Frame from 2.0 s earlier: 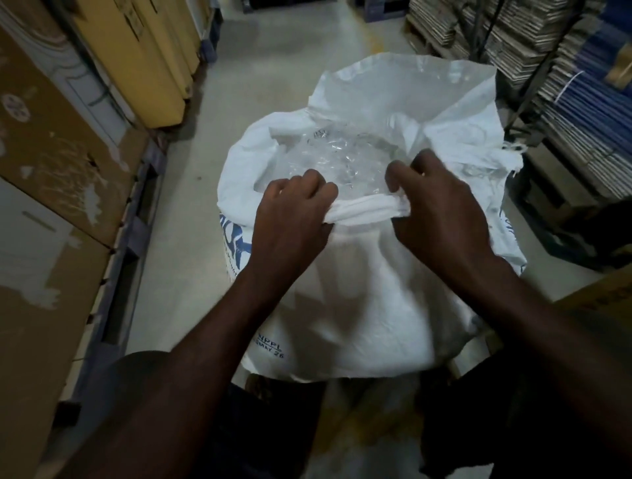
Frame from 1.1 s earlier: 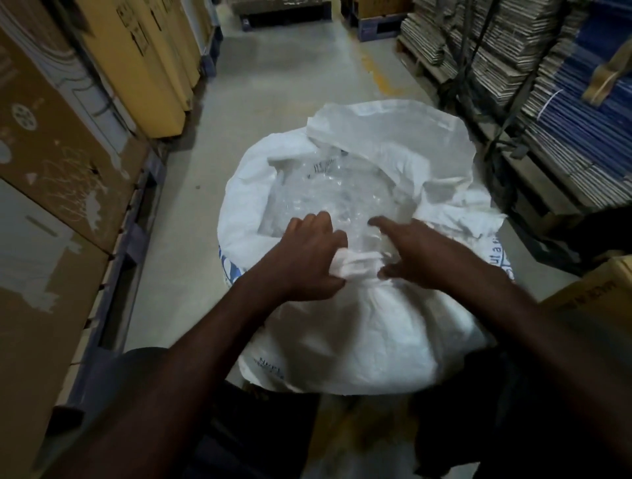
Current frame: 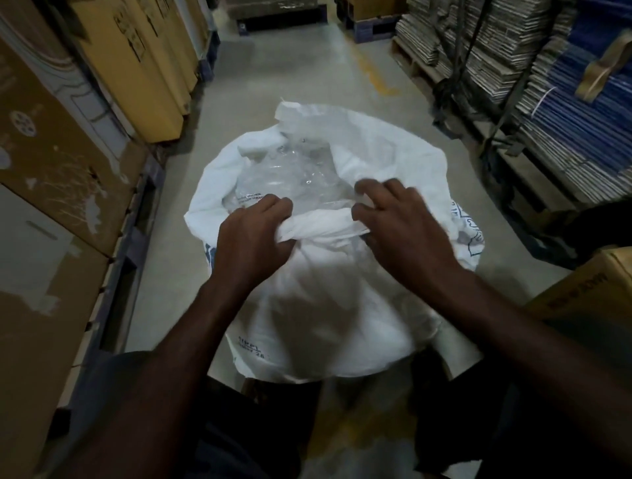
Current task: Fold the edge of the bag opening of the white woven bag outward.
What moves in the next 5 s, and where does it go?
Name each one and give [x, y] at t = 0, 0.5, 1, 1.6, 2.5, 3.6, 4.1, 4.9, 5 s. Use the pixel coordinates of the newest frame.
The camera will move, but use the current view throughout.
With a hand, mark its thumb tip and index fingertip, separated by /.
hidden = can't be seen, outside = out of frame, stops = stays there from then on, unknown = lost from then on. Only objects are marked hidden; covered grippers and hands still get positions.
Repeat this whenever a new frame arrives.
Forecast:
white woven bag: [331, 245] [337, 241] [334, 243] [338, 254] [343, 253] [358, 210] [319, 230] [322, 240] [320, 237]
left hand: [289, 233]/[280, 229] [316, 251]/[309, 234] [326, 233]/[333, 212] [365, 269]/[346, 250] [393, 268]/[368, 258] [374, 138]/[384, 133] [300, 250]/[310, 202] [340, 250]/[325, 204] [341, 248]/[334, 203]
right hand: [369, 235]/[362, 224] [413, 203]/[409, 196] [396, 252]/[379, 242] [377, 250]/[371, 230] [398, 256]/[387, 236] [444, 201]/[463, 183] [340, 235]/[332, 220] [382, 234]/[380, 214] [381, 226]/[374, 200]

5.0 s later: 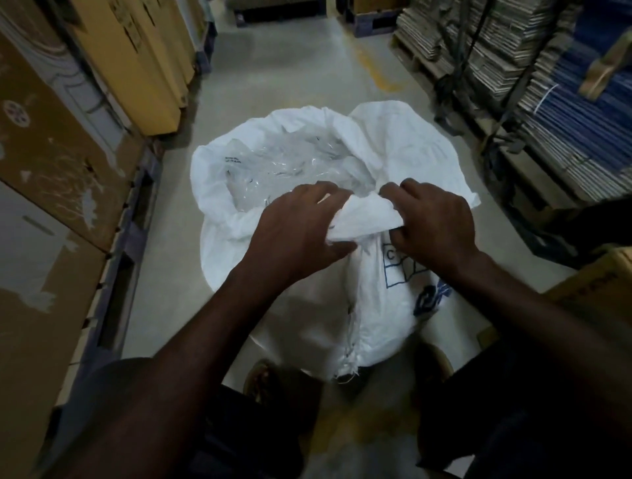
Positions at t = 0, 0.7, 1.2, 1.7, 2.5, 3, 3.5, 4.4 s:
white woven bag: [332, 233] [334, 233] [331, 232] [332, 230] [321, 236] [313, 237] [320, 243] [317, 243]
left hand: [354, 244]/[347, 198] [330, 213]/[327, 180] [337, 248]/[329, 227] [356, 273]/[342, 224] [332, 265]/[340, 207] [300, 231]/[310, 206] [373, 261]/[356, 226] [358, 244]/[362, 213]
right hand: [395, 222]/[387, 196] [357, 251]/[351, 216] [366, 258]/[346, 225] [363, 241]/[352, 217] [389, 203]/[402, 186] [395, 260]/[379, 244] [403, 226]/[381, 198] [409, 217]/[392, 195]

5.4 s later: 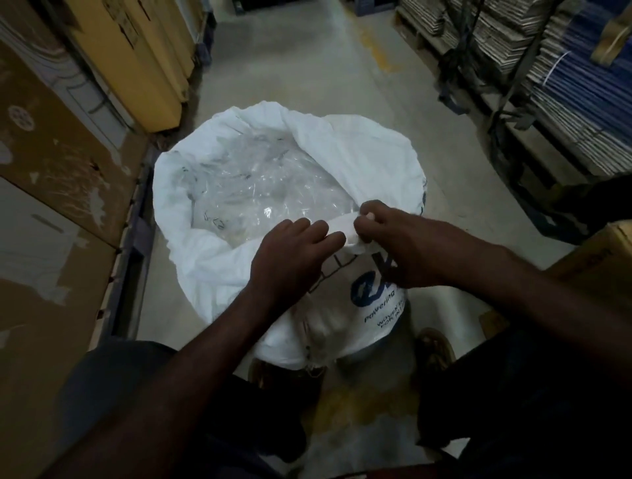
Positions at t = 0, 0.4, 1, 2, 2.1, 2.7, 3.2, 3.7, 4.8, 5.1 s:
white woven bag: [291, 232] [301, 237] [316, 237] [362, 179] [360, 179] [355, 178] [345, 179] [353, 179] [342, 178] [350, 179]
left hand: [306, 246]/[322, 245] [336, 281]/[343, 252] [346, 235]/[357, 221] [310, 235]/[314, 196] [311, 223]/[319, 195] [337, 208]/[330, 176] [313, 192]/[323, 170] [323, 234]/[334, 195] [291, 199]/[295, 190] [319, 224]/[313, 209]
right hand: [381, 267]/[367, 238] [388, 228]/[380, 216] [402, 244]/[419, 232] [335, 223]/[336, 205] [328, 221]/[329, 199] [374, 192]/[357, 166] [323, 214]/[330, 183] [341, 227]/[334, 200] [349, 209]/[328, 196] [358, 212]/[328, 185]

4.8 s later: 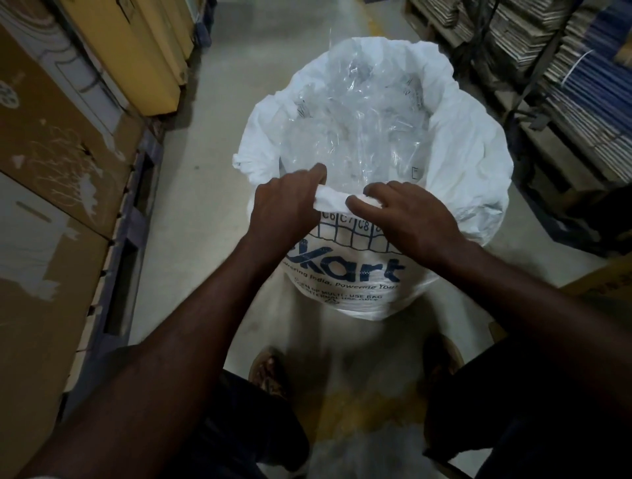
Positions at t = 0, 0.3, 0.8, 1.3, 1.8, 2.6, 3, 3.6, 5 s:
white woven bag: [371, 178] [379, 179] [382, 181] [377, 181] [365, 183] [355, 183] [358, 184] [359, 183] [353, 183]
left hand: [311, 198]/[316, 189] [343, 228]/[335, 210] [350, 259]/[353, 226] [324, 232]/[335, 217] [356, 236]/[358, 218] [363, 205]/[365, 183] [374, 247]/[375, 217] [369, 217]/[357, 198] [363, 264]/[376, 232]
right hand: [377, 213]/[354, 197] [385, 216]/[354, 185] [378, 234]/[352, 218] [400, 230]/[379, 208] [390, 227]/[379, 191] [410, 211]/[399, 210] [392, 245]/[406, 245] [399, 216]/[400, 191] [450, 201]/[441, 200]

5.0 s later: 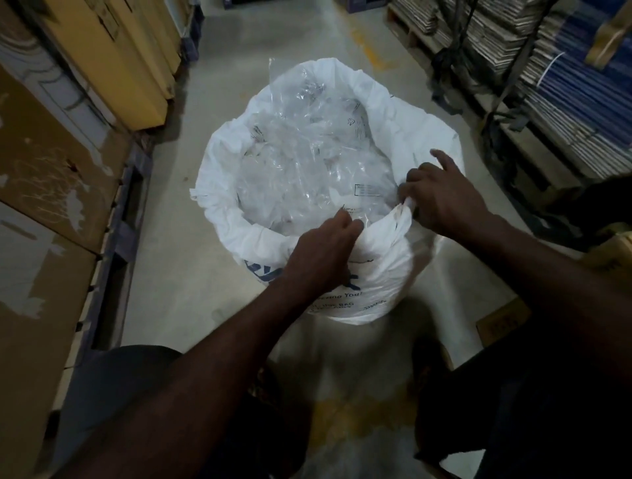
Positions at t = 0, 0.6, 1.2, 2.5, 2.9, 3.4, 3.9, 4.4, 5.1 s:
white woven bag: [326, 191] [324, 203] [312, 202] [312, 198] [304, 203] [309, 204] [301, 206] [307, 214] [307, 206]
left hand: [340, 269]/[350, 238] [261, 236]/[274, 213] [281, 227]/[288, 201] [266, 224]/[279, 202] [299, 226]/[300, 213] [338, 252]/[325, 224] [326, 248]/[331, 243] [368, 253]/[358, 224] [394, 251]/[368, 233]
right hand: [420, 205]/[413, 204] [334, 278]/[327, 238] [316, 239]/[289, 234] [333, 201]/[332, 194] [325, 235]/[299, 214] [348, 240]/[353, 211] [383, 234]/[344, 204] [386, 225]/[383, 199] [398, 205]/[398, 190]

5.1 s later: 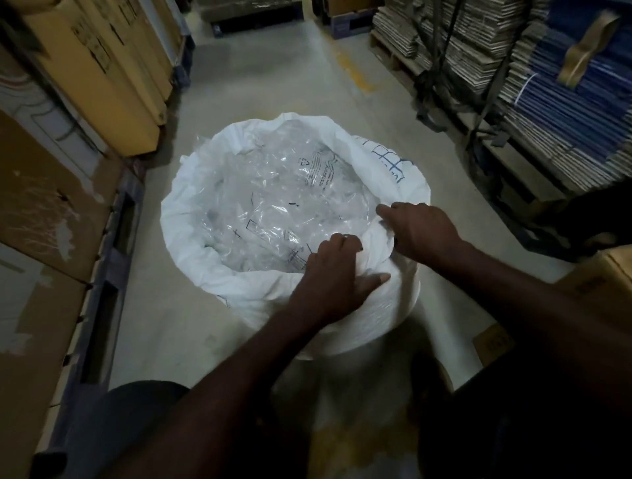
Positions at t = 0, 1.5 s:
white woven bag: [296, 233] [314, 233]
left hand: [383, 277]/[358, 258] [351, 242]/[354, 218]
right hand: [386, 229]/[385, 214] [433, 199]/[424, 179]

